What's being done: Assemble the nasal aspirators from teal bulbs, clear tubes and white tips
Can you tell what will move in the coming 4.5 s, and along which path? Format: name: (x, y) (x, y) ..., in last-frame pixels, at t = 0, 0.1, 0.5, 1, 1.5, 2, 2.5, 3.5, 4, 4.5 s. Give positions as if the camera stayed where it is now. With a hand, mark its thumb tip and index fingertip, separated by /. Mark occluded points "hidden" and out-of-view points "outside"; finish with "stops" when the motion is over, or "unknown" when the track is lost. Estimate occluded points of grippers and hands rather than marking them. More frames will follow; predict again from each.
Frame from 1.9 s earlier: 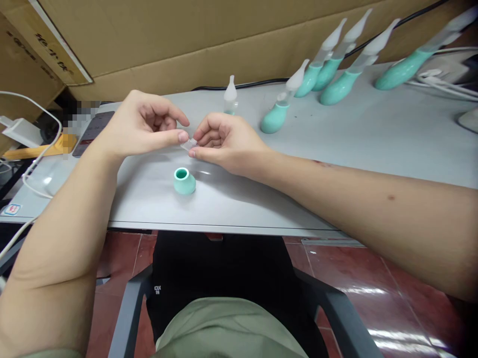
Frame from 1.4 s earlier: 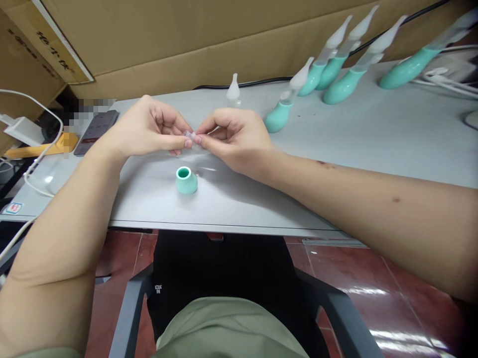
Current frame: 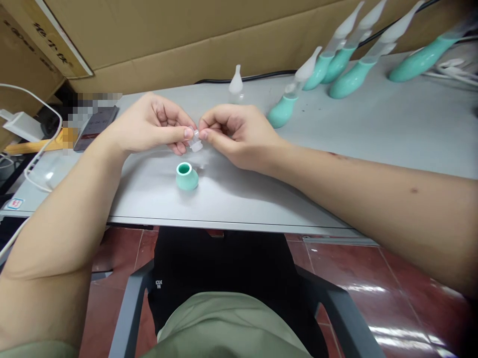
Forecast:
clear plastic tube: (196, 142) (195, 143) (196, 147) (195, 140) (195, 149) (192, 151) (182, 146) stops
white pointed tip: hidden hidden hidden hidden hidden hidden hidden (187, 129) (197, 117) (199, 117)
tiny clear valve: hidden hidden hidden hidden hidden (196, 145) (204, 156) (202, 161) stops
left hand: (206, 145)/(194, 137) (205, 145)/(193, 138) (201, 154)/(196, 143) (202, 147)/(193, 138) (199, 158)/(194, 145) (193, 154)/(189, 150) (184, 153)/(182, 148) (186, 134)/(188, 125) (195, 121)/(186, 115) (207, 130)/(199, 121)
right hand: (196, 134)/(203, 138) (192, 137)/(203, 139) (187, 137)/(203, 142) (189, 133)/(199, 134) (188, 144)/(202, 145) (190, 145)/(203, 148) (206, 155)/(208, 155) (211, 145)/(196, 150) (192, 133)/(203, 126) (199, 120)/(198, 122)

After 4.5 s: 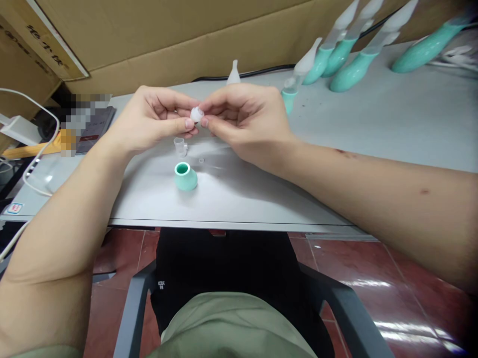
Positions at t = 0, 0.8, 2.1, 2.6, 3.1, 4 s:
white pointed tip: (196, 115) (197, 109) (196, 118) (181, 118) (183, 135) (182, 136)
left hand: (205, 129)/(196, 120) (218, 120)/(202, 107) (211, 129)/(201, 115) (187, 121)/(191, 120) (185, 145)/(187, 141) (191, 108)/(187, 102)
right hand: (197, 118)/(195, 121) (195, 114)/(191, 108) (185, 122)/(208, 119) (202, 139)/(195, 142) (204, 147)/(195, 153) (208, 110)/(215, 34)

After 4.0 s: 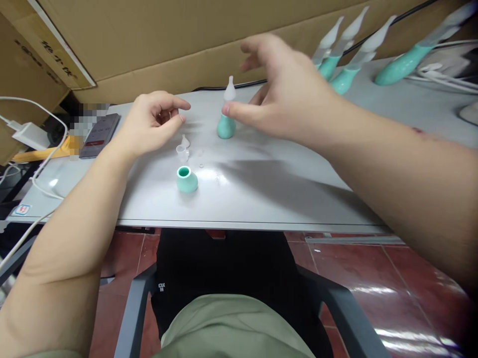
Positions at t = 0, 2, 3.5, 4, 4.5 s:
teal bulb: (226, 126) (220, 120) (233, 116) stops
clear plastic tube: hidden (276, 75) (233, 124) (233, 130) (229, 133)
white pointed tip: (230, 91) (324, 33) (245, 108) (243, 118) (249, 111)
left hand: (193, 116)/(189, 110) (223, 122)/(222, 122) (236, 131)/(230, 122) (246, 140)/(250, 134) (235, 140)/(243, 133)
right hand: (208, 118)/(215, 52) (258, 39)/(274, 68) (218, 117)/(235, 117) (219, 131)/(230, 127) (225, 121)/(237, 117)

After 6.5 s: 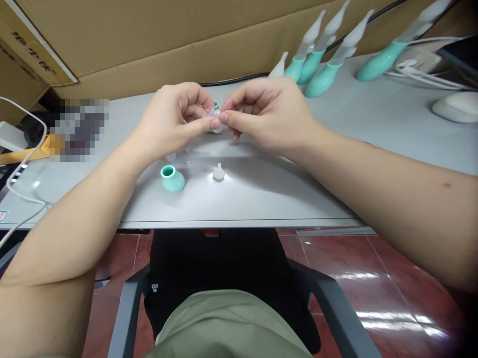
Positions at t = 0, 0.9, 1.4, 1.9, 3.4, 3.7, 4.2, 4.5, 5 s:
clear plastic tube: (215, 121) (217, 120) (218, 121) (218, 119) (214, 122) (214, 121) (214, 124) (210, 122) (209, 137)
left hand: (224, 126)/(208, 116) (233, 119)/(209, 113) (244, 123)/(217, 114) (240, 123)/(214, 110) (242, 129)/(215, 112) (238, 124)/(214, 112) (230, 132)/(216, 117) (231, 131)/(212, 116) (212, 145)/(210, 138)
right hand: (214, 118)/(221, 119) (205, 107)/(224, 116) (200, 92)/(227, 119) (199, 108)/(224, 108) (199, 112)/(224, 114) (195, 112)/(225, 117) (202, 119)/(225, 123) (211, 113)/(232, 113) (228, 143)/(223, 136)

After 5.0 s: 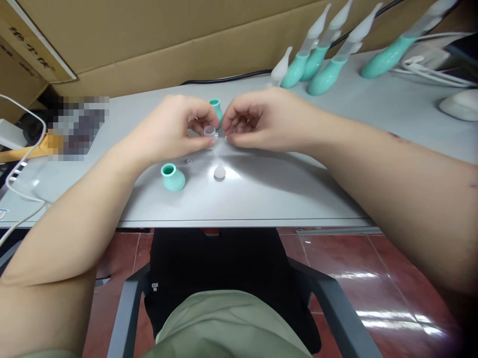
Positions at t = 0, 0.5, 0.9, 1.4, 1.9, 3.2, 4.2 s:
white pointed tip: (220, 171) (220, 171) (219, 170) (225, 135) (220, 112) (221, 106) (219, 116)
left hand: (213, 144)/(211, 136) (219, 149)/(219, 129) (238, 102)/(207, 99) (241, 147)/(222, 129) (219, 132)/(217, 114) (231, 122)/(220, 112) (227, 126)/(222, 116)
right hand: (230, 141)/(225, 135) (235, 128)/(234, 127) (216, 177)/(215, 172) (197, 141)/(231, 128) (203, 125)/(231, 105) (206, 115)/(220, 112) (203, 116)/(232, 110)

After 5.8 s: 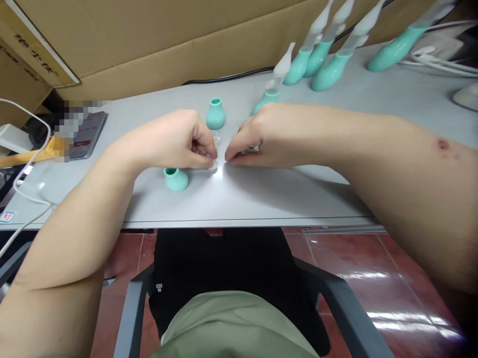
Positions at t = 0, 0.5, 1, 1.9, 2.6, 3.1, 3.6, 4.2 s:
teal bulb: (267, 99) (267, 99) (267, 99) (243, 103) (219, 111) (220, 117) (211, 102) (258, 93)
white tip on clear tube: (282, 68) (282, 68) (282, 68) (305, 34) (266, 73) (261, 79) (284, 80) (299, 65)
left hand: (209, 165)/(212, 167) (218, 167)/(216, 162) (238, 112)/(209, 134) (238, 107)/(230, 88) (256, 116)/(235, 128) (255, 126)/(234, 132) (241, 106)/(234, 80) (231, 117)/(225, 88)

